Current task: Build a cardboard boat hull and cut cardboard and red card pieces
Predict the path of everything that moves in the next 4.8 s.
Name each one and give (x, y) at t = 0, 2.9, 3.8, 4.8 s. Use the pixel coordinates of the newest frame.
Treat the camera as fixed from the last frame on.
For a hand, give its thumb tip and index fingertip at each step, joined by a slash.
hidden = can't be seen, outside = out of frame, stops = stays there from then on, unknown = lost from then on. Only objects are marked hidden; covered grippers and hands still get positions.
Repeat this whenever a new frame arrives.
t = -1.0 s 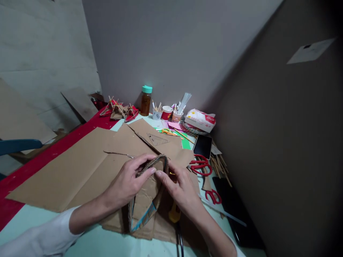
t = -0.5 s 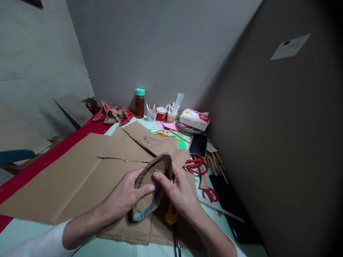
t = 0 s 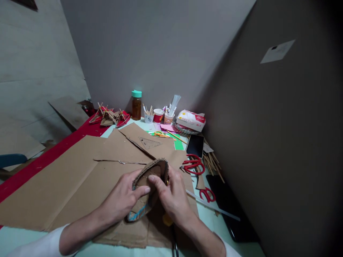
left hand: (152, 186)/(158, 176) (151, 200)/(160, 182) (150, 199)/(160, 188) (150, 197)/(158, 186)
right hand: (153, 174)/(153, 176) (151, 181)/(150, 185) (151, 180)/(147, 188) (149, 182)/(147, 187)

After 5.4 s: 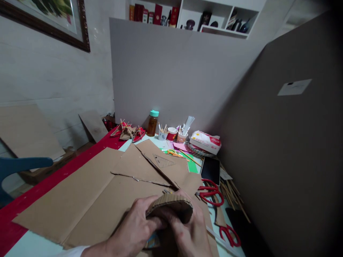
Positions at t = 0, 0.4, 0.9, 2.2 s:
cardboard boat hull: (167, 218) (166, 212) (164, 202) (162, 192)
left hand: (164, 223)/(175, 209) (175, 216)/(174, 205) (166, 207)/(167, 194) (173, 222)/(171, 190)
right hand: (166, 206)/(163, 209) (167, 197)/(170, 188) (182, 185)/(185, 172) (174, 198)/(168, 184)

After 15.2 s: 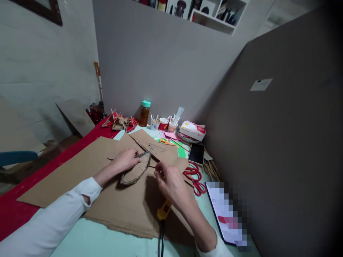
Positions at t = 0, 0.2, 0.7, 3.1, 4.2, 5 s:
cardboard boat hull: (136, 168) (140, 172) (150, 192) (151, 191) (149, 186) (138, 171)
left hand: (142, 159)/(139, 161) (143, 157)/(141, 159) (156, 167)/(153, 166) (162, 185)/(153, 178) (156, 182)/(146, 179) (143, 158)/(138, 156)
right hand: (159, 173)/(155, 173) (160, 164)/(156, 165) (163, 163)/(160, 163) (162, 163)/(157, 158) (156, 168)/(155, 158) (182, 169)/(178, 163)

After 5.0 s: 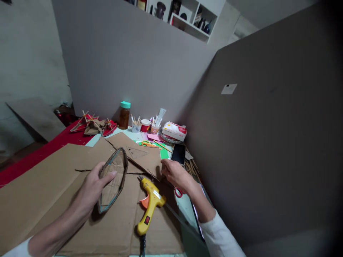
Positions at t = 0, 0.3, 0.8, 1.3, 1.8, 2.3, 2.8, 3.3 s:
cardboard boat hull: (113, 181) (119, 187) (119, 189) (118, 188) (117, 187) (116, 186) (117, 181) (117, 181)
rectangular cardboard sheet: (102, 153) (105, 155) (106, 154) (139, 130) (136, 125) (124, 163) (121, 163) (121, 163)
angled cardboard offcut: (136, 154) (136, 154) (139, 153) (141, 159) (141, 159) hidden hidden hidden
clear triangular ruler: (136, 153) (136, 153) (137, 151) (141, 164) (141, 164) hidden hidden hidden
left hand: (118, 166)/(114, 163) (121, 173)/(117, 169) (122, 173)/(118, 170) (122, 173)/(119, 171) unknown
right hand: (163, 172)/(159, 166) (157, 154)/(159, 151) (158, 140)/(159, 140) (172, 126)/(175, 125) (182, 125)/(182, 125) (155, 147)/(156, 146) (154, 141)/(157, 138) (151, 139)/(153, 136)

